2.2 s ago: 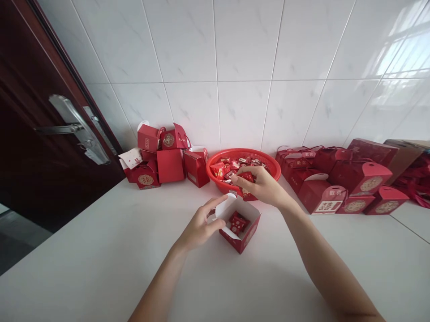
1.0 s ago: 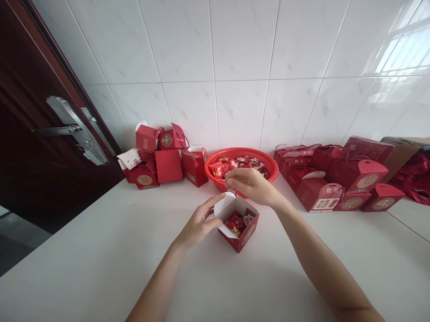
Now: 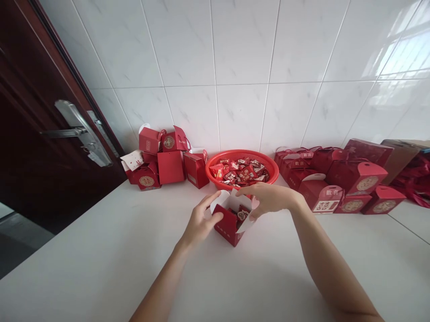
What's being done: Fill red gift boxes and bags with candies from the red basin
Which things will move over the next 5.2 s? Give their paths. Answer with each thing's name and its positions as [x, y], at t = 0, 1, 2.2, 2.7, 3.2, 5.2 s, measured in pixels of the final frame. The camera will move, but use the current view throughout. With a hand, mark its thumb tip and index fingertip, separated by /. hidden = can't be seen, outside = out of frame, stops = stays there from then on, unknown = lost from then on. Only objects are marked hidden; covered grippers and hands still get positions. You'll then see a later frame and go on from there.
red gift box with folding flaps: [232, 221] [239, 224] [277, 223] [404, 223] [394, 212] [399, 214]
red gift box with rope handles: [175, 140] [175, 140] [175, 140] [175, 140] [175, 140] [176, 124]
left hand: [222, 210]/[223, 191] [236, 217]/[237, 204] [235, 213]/[238, 208] [239, 216]/[242, 213] [240, 218]/[244, 217] [177, 134]/[156, 124]
right hand: [250, 220]/[234, 196] [242, 217]/[242, 207] [280, 226]/[279, 204] [405, 220]/[417, 209] [394, 203]/[415, 199] unknown

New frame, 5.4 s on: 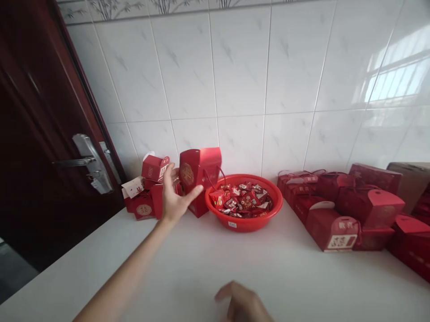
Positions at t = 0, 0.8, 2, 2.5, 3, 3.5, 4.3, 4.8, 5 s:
red gift box with rope handles: [200, 170] [234, 269] [243, 274] [245, 276] [244, 275] [256, 277] [271, 263] stops
left hand: [200, 186]/[174, 164] [213, 251]/[221, 253] [230, 240]/[234, 251] [231, 246]/[238, 252] [231, 249]/[234, 265] [249, 308]/[243, 248] [236, 245]/[236, 218] [236, 203]/[238, 194] [237, 209]/[237, 191]
right hand: [222, 321]/[218, 296] [250, 261]/[249, 237] [260, 249]/[264, 263] [259, 248]/[254, 226] [255, 247]/[251, 226] [256, 251]/[256, 227] [272, 236]/[262, 225] [280, 229]/[274, 228] [278, 231]/[273, 229]

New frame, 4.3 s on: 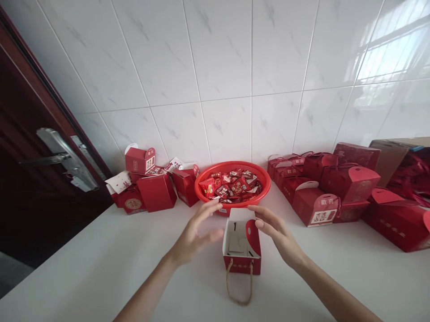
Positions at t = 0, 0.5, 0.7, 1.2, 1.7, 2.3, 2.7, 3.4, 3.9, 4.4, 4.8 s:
bunch of dark red candy packets: hidden hidden hidden [224, 178] [229, 165] [242, 178] [270, 202] [274, 211] [274, 215] [275, 217] [280, 217]
red polka-dot candy packet: hidden hidden hidden hidden hidden hidden hidden hidden [220, 188] [258, 193] [272, 207]
left hand: [221, 229]/[222, 204] [225, 190]/[227, 181] [226, 196]/[227, 179] [226, 183]/[229, 174] [235, 170]/[232, 165] [252, 184]/[252, 174] [272, 192]/[281, 186] [243, 185]/[248, 181] [224, 192]/[222, 191] [255, 192]/[253, 192] [240, 182]/[242, 184]
right hand: [255, 218]/[247, 208] [263, 211]/[258, 211] [261, 213]/[257, 212] [260, 214]/[257, 212] [261, 214]/[258, 212] [267, 206]/[264, 197] [271, 203]/[269, 208] [274, 202]/[268, 199] [275, 200]/[268, 196] [272, 205]/[266, 195] [273, 202]/[268, 199]

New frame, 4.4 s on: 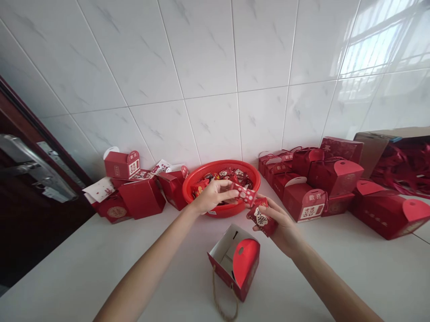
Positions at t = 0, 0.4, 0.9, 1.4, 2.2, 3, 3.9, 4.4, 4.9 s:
bunch of dark red candy packets: [263, 218] [268, 218] [267, 219] [267, 220] [267, 219] [264, 218] [263, 218] [263, 217] [237, 233]
red polka-dot candy packet: [245, 194] [260, 208] [258, 209] [258, 209] [258, 209] [255, 209] [255, 208] [253, 208] [223, 227]
left hand: [242, 193]/[241, 193] [228, 183]/[230, 185] [216, 197]/[218, 192] [215, 185]/[212, 179] [223, 203]/[225, 198] [223, 188]/[230, 181] [222, 210]/[223, 212] [223, 247]/[229, 254] [227, 255]/[237, 235]
right hand: [259, 206]/[254, 195] [260, 203]/[256, 200] [259, 204]/[255, 201] [258, 206]/[254, 202] [258, 205]/[256, 206] [256, 205]/[255, 207] [255, 210]/[257, 210] [254, 212]/[260, 210] [226, 239]/[227, 230]

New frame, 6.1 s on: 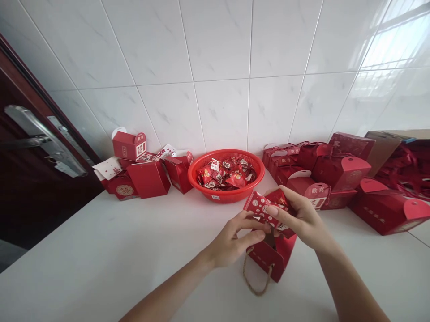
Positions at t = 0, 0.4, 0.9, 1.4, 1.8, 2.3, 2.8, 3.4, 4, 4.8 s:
red gift box with rope handles: [272, 250] [257, 236] [247, 236] [249, 228] [250, 229] [249, 228] [249, 226] [251, 223] [246, 219] [236, 232]
bunch of dark red candy packets: [277, 211] [262, 208] [254, 208] [270, 206] [270, 199] [259, 197] [259, 201] [254, 216] [254, 216] hidden
red polka-dot candy packet: [260, 207] [244, 201] [240, 203] [255, 224] [255, 224] [255, 224] [255, 224] hidden hidden hidden
left hand: [265, 232]/[274, 233] [237, 228]/[252, 225] [232, 237]/[248, 215] [231, 235]/[236, 205] [232, 235]/[237, 205] [228, 241]/[235, 209] [231, 237]/[237, 208] [239, 233]/[236, 208] [232, 223]/[230, 204] [229, 217]/[234, 213]
right hand: [266, 208]/[266, 209] [250, 209]/[249, 205] [245, 209]/[243, 206] [255, 207]/[268, 214] [268, 199]/[268, 197] [254, 197]/[257, 198] [255, 198]/[259, 198] [258, 200]/[256, 198] [258, 205]/[253, 207] [243, 219]/[240, 207]

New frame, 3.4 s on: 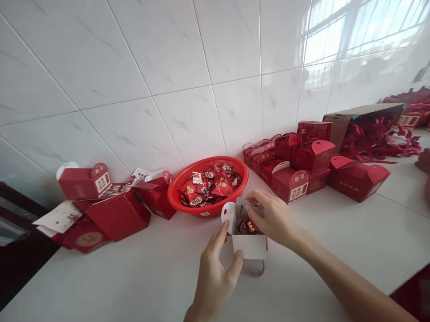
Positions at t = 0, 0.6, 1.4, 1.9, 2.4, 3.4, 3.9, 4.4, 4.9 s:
red gift box with rope handles: [247, 233] [241, 231] [234, 249] [234, 251] [231, 249] [222, 259] [310, 233] [344, 193] [337, 198]
left hand: [237, 248]/[228, 220] [227, 240]/[221, 218] [223, 235]/[227, 228] [224, 243]/[229, 228] [203, 230]/[205, 220] [224, 295]/[208, 221] [221, 273]/[220, 242] [224, 257]/[228, 242] [206, 241]/[209, 232]
right hand: [248, 206]/[246, 204] [250, 212]/[244, 215] [238, 232]/[231, 220] [238, 219]/[231, 214] [238, 217]/[238, 216] [210, 246]/[210, 255] [307, 186]/[311, 192] [343, 167]/[346, 169] [346, 183]/[346, 172]

